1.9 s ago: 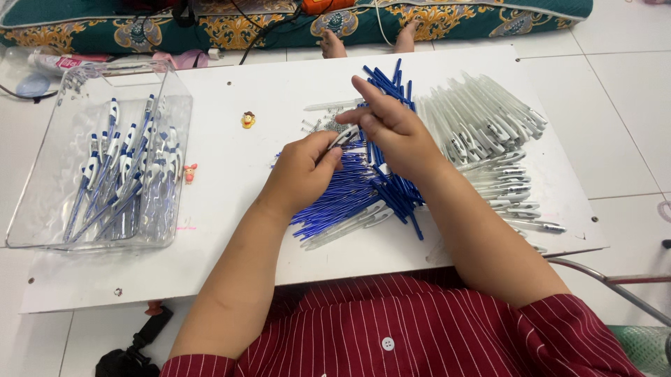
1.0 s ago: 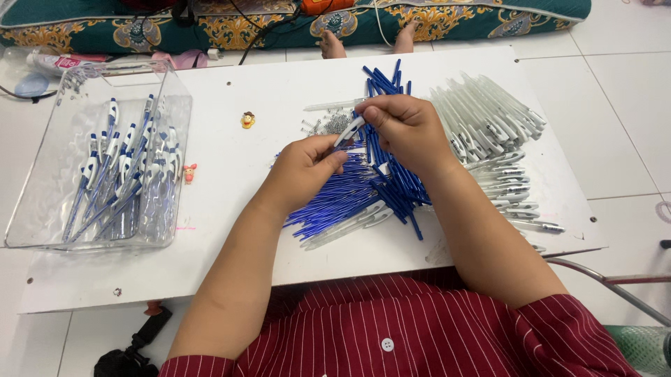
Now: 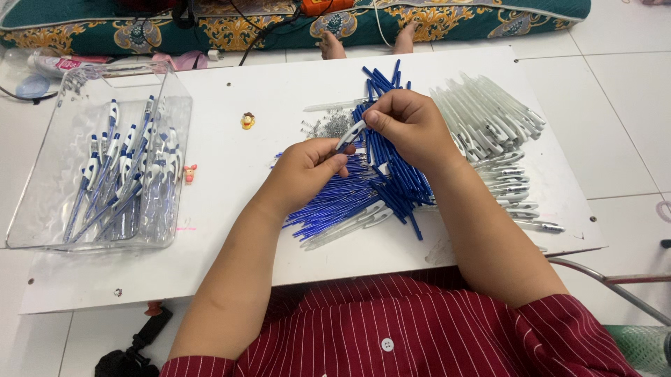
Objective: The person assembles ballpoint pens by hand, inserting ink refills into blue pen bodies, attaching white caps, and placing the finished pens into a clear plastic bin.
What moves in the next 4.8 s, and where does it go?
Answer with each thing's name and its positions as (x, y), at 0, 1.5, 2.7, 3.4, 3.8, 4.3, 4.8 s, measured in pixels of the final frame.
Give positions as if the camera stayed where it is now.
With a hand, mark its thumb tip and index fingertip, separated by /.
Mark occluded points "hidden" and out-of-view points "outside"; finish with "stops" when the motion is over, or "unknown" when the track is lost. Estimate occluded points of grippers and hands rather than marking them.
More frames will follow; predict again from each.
clear pen barrel with white clip: hidden hidden hidden (374, 159) (294, 115) (313, 131) (317, 128)
left hand: (343, 156)/(354, 147) (341, 160)/(351, 164) (150, 144)/(129, 132) (370, 177)/(378, 136) (299, 117)/(296, 123) (319, 132)/(316, 140) (323, 127)/(323, 129)
right hand: (367, 111)/(365, 114) (370, 111)/(377, 143) (426, 150)/(438, 156) (386, 163)/(390, 163) (354, 137)/(352, 133) (355, 147)/(350, 143) (361, 122)/(351, 115)

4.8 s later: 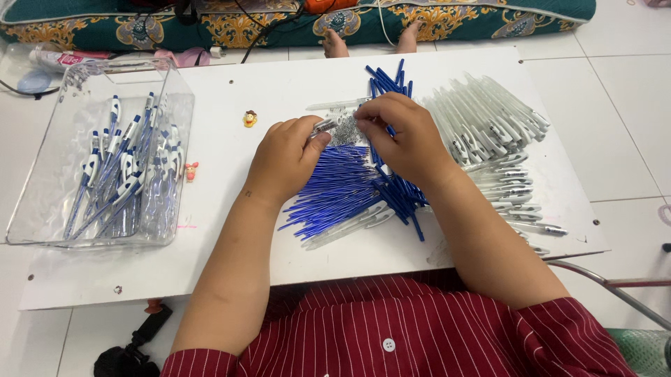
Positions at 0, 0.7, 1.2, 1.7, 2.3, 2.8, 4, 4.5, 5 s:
clear pen barrel with white clip: (320, 127) (333, 132) (333, 128) (327, 133) (317, 125) (302, 115) (330, 138) (319, 130) (322, 127)
left hand: (326, 126)/(326, 128) (340, 132)/(344, 139) (330, 135)/(338, 151) (323, 130)/(340, 144) (315, 128)/(322, 116) (300, 117)/(307, 105) (337, 137)/(343, 132) (325, 129)/(328, 122) (330, 130)/(334, 118)
right hand: (365, 121)/(355, 114) (348, 136)/(337, 129) (346, 138)/(338, 123) (348, 139)/(332, 132) (341, 180)/(336, 171) (350, 156)/(344, 158) (345, 135)/(346, 128) (373, 192)/(381, 182) (375, 115)/(365, 118)

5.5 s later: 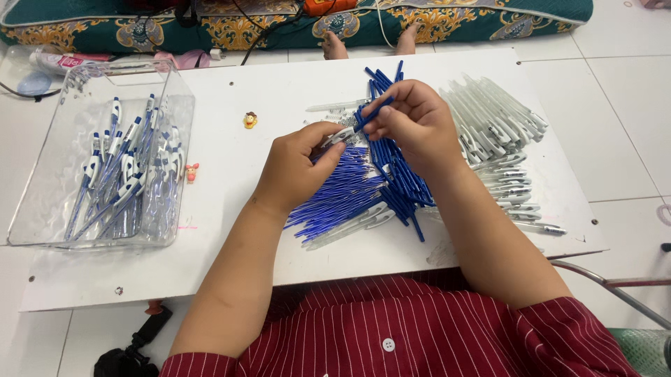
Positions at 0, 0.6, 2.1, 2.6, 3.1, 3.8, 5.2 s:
clear pen barrel with white clip: (335, 138) (336, 136) (342, 141) (337, 131) (112, 136) hidden hidden
left hand: (341, 145)/(345, 130) (333, 148)/(339, 130) (337, 151)/(346, 140) (332, 145)/(337, 129) (114, 153)/(102, 140) (298, 143)/(303, 139) (314, 138)/(314, 132)
right hand: (381, 111)/(381, 98) (378, 114)/(370, 113) (366, 113)/(368, 145) (380, 91)/(364, 126) (411, 89)/(410, 98) (408, 154)/(416, 151) (363, 143)/(359, 142)

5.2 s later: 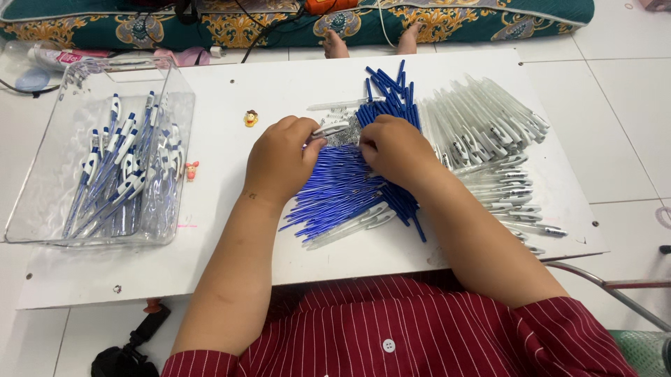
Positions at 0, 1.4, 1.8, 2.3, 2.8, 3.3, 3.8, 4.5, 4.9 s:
clear pen barrel with white clip: (327, 130) (333, 136) (336, 135) (299, 105) (324, 123) (323, 120) (341, 135) (342, 138) (325, 124)
thin blue ink refill: hidden hidden hidden hidden hidden hidden (406, 97) (382, 117) hidden
left hand: (318, 138)/(318, 132) (327, 144)/(329, 138) (332, 142)/(332, 138) (303, 112)/(305, 120) (323, 130)/(318, 134) (320, 130)/(319, 137) (334, 146)/(334, 152) (339, 147)/(336, 153) (325, 129)/(321, 137)
right hand: (367, 144)/(362, 142) (368, 125)/(358, 116) (361, 122)/(355, 120) (364, 152)/(359, 146) (355, 165)/(351, 163) (378, 125)/(374, 122) (381, 116)/(384, 104) (360, 129)/(364, 135) (376, 169)/(387, 166)

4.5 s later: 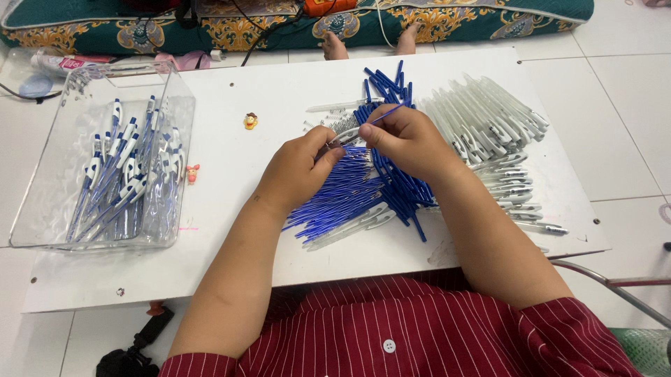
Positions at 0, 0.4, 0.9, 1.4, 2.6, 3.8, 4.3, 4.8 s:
clear pen barrel with white clip: (342, 138) (324, 124) (330, 129) (340, 134) stops
dark blue pen plunger tube: hidden hidden hidden (386, 110) (367, 121) (371, 132) (363, 125) (369, 130)
left hand: (339, 147)/(336, 153) (324, 130)/(320, 137) (329, 136)/(325, 141) (338, 145)/(338, 146) stops
right hand: (359, 129)/(364, 135) (376, 169)/(388, 166) (379, 141)/(373, 141) (388, 116)/(394, 95) (380, 108)/(372, 112) (377, 106)/(385, 147) (377, 119)/(375, 110) (376, 105)/(381, 141)

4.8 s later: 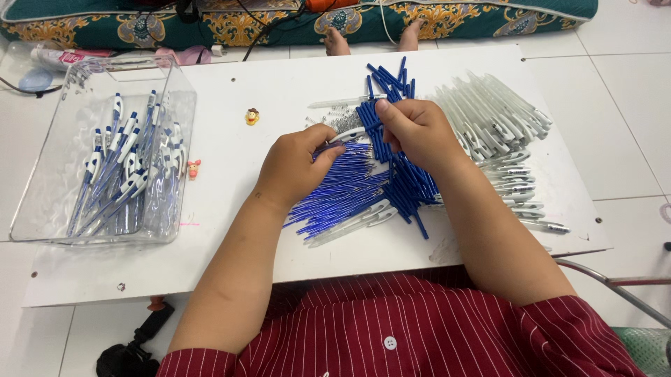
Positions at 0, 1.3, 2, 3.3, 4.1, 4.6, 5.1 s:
clear pen barrel with white clip: (342, 136) (340, 136) (343, 138) (348, 141) (343, 139) (264, 97) (120, 162)
left hand: (336, 145)/(339, 144) (334, 147)/(337, 142) (338, 148)/(335, 148) (340, 150)/(337, 153) (338, 149)/(336, 151) (263, 115)/(258, 104) (127, 166)/(128, 167)
right hand: (378, 102)/(383, 138) (371, 119)/(369, 123) (367, 115)/(366, 136) (370, 110)/(378, 148) (363, 119)/(366, 142) (443, 75)/(429, 72) (419, 138)/(434, 139)

